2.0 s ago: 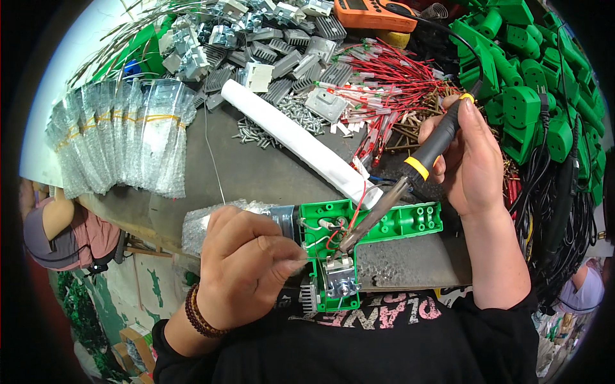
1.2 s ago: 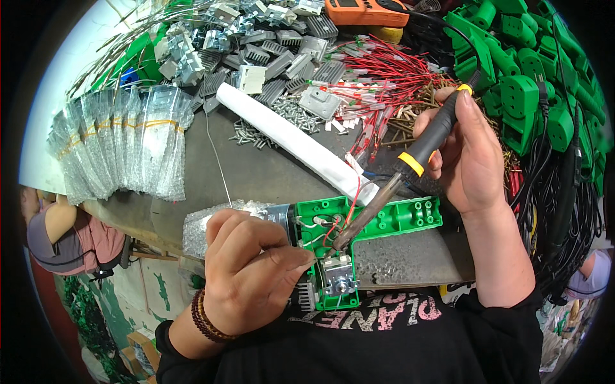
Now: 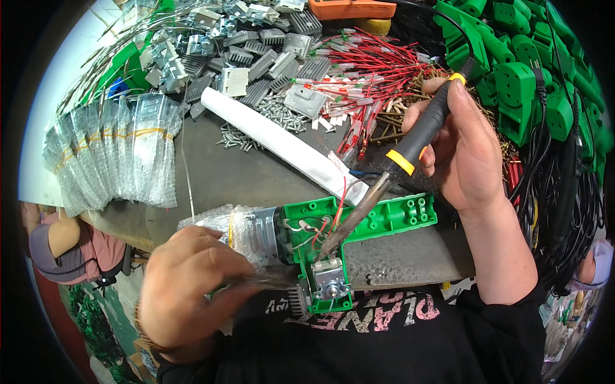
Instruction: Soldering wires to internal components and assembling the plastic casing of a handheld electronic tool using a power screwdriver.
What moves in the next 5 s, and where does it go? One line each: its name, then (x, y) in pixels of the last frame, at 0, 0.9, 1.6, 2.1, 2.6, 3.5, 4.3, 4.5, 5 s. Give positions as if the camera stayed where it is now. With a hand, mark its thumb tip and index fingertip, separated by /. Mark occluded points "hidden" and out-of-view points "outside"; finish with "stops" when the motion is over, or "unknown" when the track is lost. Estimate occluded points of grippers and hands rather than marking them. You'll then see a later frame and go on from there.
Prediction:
black and yellow soldering iron: (406, 156) (406, 157) (408, 157) (408, 158) (408, 159) (425, 153) stops
left hand: (263, 284)/(249, 270) (295, 241)/(299, 230) (303, 238)/(313, 225) (304, 240)/(314, 225) (309, 243)/(318, 223) (305, 243)/(322, 223) stops
right hand: (460, 81)/(426, 87) (461, 82)/(422, 89) (461, 85)/(423, 89) (462, 84)/(422, 88) (464, 85)/(424, 89) (478, 82)/(440, 83) (471, 84)/(434, 85) stops

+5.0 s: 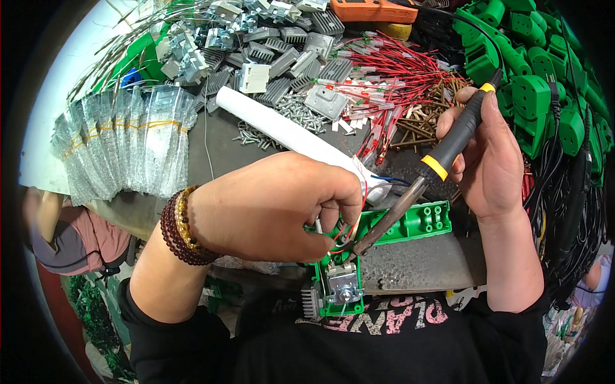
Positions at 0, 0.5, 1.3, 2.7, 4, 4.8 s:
thin silver solder wire: (210, 165) (210, 165) (210, 165) (244, 164) (269, 166) (243, 170)
left hand: (323, 245)/(344, 224) (325, 247)/(346, 223) (327, 249)/(349, 222) (305, 249)/(323, 237) (337, 261)/(337, 251) (331, 188)/(339, 162)

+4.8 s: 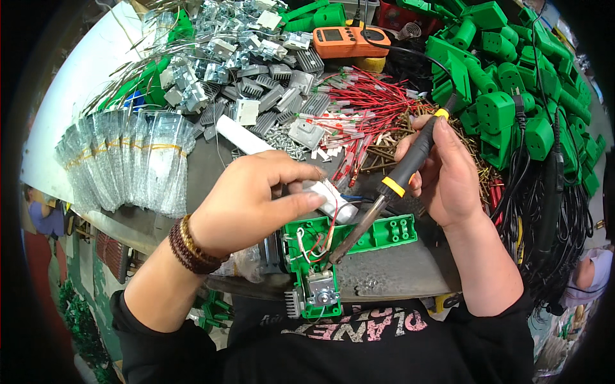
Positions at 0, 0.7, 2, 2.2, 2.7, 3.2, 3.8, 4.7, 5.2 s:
black and yellow soldering iron: (399, 180) (404, 178) (409, 179) (412, 180) (413, 179) (416, 178) (417, 181) (512, 134) (424, 32)
open green tool casing with wiring and wrapped nozzle: (311, 245) (311, 245) (311, 245) (311, 245) (311, 245) (311, 245) (311, 245) (326, 239) (329, 241)
left hand: (308, 208)/(315, 185) (318, 232)/(327, 213) (319, 243)/(319, 231) (321, 249)/(320, 237) (321, 251)/(318, 240) (320, 256)/(316, 247) (318, 258)/(316, 250) (317, 260)/(319, 250) (319, 262)/(322, 251)
right hand: (444, 117)/(414, 124) (448, 117)/(416, 121) (452, 118)/(421, 119) (454, 118)/(422, 119) (456, 116)/(424, 118) (459, 116)/(425, 118) (464, 117)/(426, 118) (578, 132)/(552, 96) (457, 43)/(452, 19)

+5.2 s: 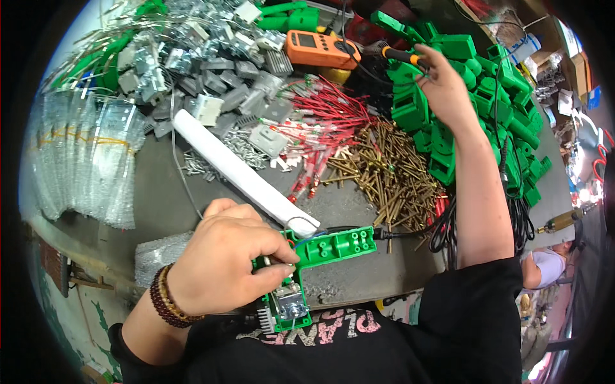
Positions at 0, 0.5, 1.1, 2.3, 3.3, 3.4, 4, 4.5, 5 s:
red-handled scissors: (441, 205) (441, 205) (441, 205) (479, 244) (344, 258) (351, 257) (346, 263) (356, 268) (355, 269)
open green tool casing with wiring and wrapped nozzle: (296, 254) (286, 254) (286, 254) (297, 253) (307, 256) (308, 256) (308, 258) (295, 252) (284, 255)
left hand: (282, 274)/(285, 264) (274, 274)/(277, 265) (275, 272)/(275, 265) (279, 271)/(281, 262) (285, 275)/(286, 269) (285, 275)/(286, 268) (282, 272)/(285, 267) (283, 297)/(281, 285) (274, 290)/(279, 282)
right hand: (423, 70)/(424, 47) (452, 233)/(451, 224) (446, 226)/(454, 213) (495, 263)/(481, 234) (379, 247)/(354, 254) (384, 249)/(362, 251) (379, 248)/(350, 257) (378, 252)/(355, 258) (371, 254)/(356, 257)

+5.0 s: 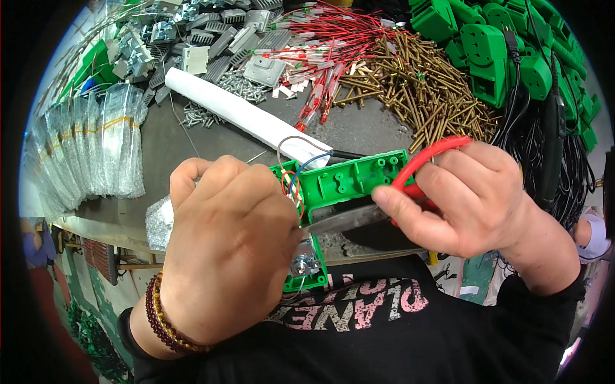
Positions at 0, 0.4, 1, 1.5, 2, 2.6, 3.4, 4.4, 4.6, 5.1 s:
red-handled scissors: (384, 208) (483, 209) (503, 170) (499, 167) stops
open green tool casing with wiring and wrapped nozzle: (302, 197) (282, 198) (282, 198) (290, 214) (338, 191) (336, 191) (335, 193) (295, 205) (304, 205) (306, 204)
left hand: (282, 239)/(282, 228) (107, 247)/(98, 257) (244, 195)/(245, 178) (283, 205)/(286, 197) (281, 228)/(288, 224) (281, 226)/(288, 227) (285, 233)/(293, 230) (245, 214)/(256, 200) (255, 228)/(262, 217) (246, 223)/(255, 214)
right hand: (412, 191)/(386, 192) (484, 222)/(494, 176) (505, 208)/(517, 186) (306, 273)/(302, 264) (314, 277)/(305, 269) (312, 276)/(309, 273) (318, 279)/(309, 271) (306, 275)/(304, 270) stops

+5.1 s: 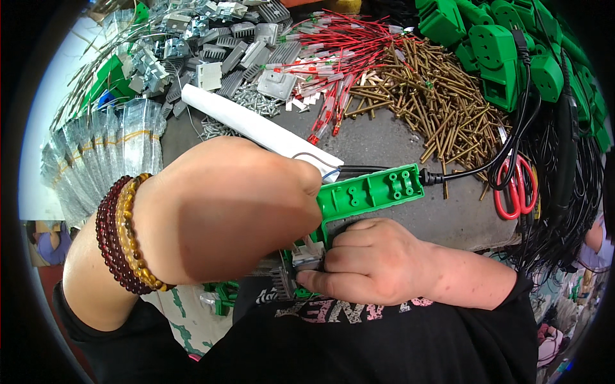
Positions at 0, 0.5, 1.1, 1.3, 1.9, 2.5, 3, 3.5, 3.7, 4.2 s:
open green tool casing with wiring and wrapped nozzle: (321, 213) (319, 212) (300, 208) (295, 213) (299, 210) (300, 217) (289, 225) (287, 226) (291, 224) (299, 218)
left hand: (263, 232)/(271, 224) (285, 252)/(289, 241) (285, 260)/(274, 230) (307, 301)/(280, 264) (318, 293)/(300, 243) (323, 296)/(308, 253) (323, 286)/(311, 255) (321, 287)/(308, 257) (325, 291)/(309, 256) (314, 287)/(307, 250)
right hand: (316, 279)/(317, 276) (326, 283)/(313, 278) (322, 282)/(313, 270) (317, 282)/(307, 267) (328, 277)/(326, 264) (335, 284)/(325, 275) (302, 208)/(298, 198) (311, 218)/(296, 206) (319, 236)/(299, 212) (440, 190)/(432, 168)

